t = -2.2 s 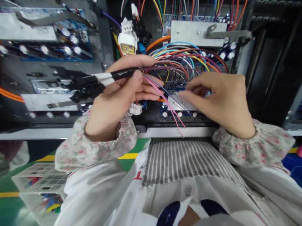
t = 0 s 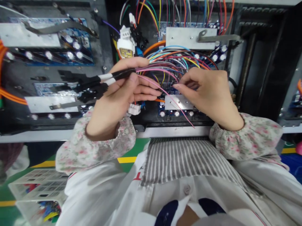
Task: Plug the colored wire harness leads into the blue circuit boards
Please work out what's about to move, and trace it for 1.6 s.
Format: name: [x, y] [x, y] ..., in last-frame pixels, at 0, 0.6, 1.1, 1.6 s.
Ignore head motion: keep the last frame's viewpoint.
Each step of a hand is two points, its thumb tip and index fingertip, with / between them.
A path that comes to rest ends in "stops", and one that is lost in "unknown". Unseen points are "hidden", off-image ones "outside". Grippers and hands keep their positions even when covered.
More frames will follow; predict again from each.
multicolored wire harness with black connectors: [142, 68] [155, 63] [153, 69] [146, 73]
left hand: [143, 72]/[149, 65] [140, 92]/[146, 72] [147, 114]/[149, 80] [146, 122]/[154, 100]
right hand: [174, 89]/[175, 90] [223, 85]/[222, 89] [214, 80]/[209, 84] [209, 80]/[203, 84]

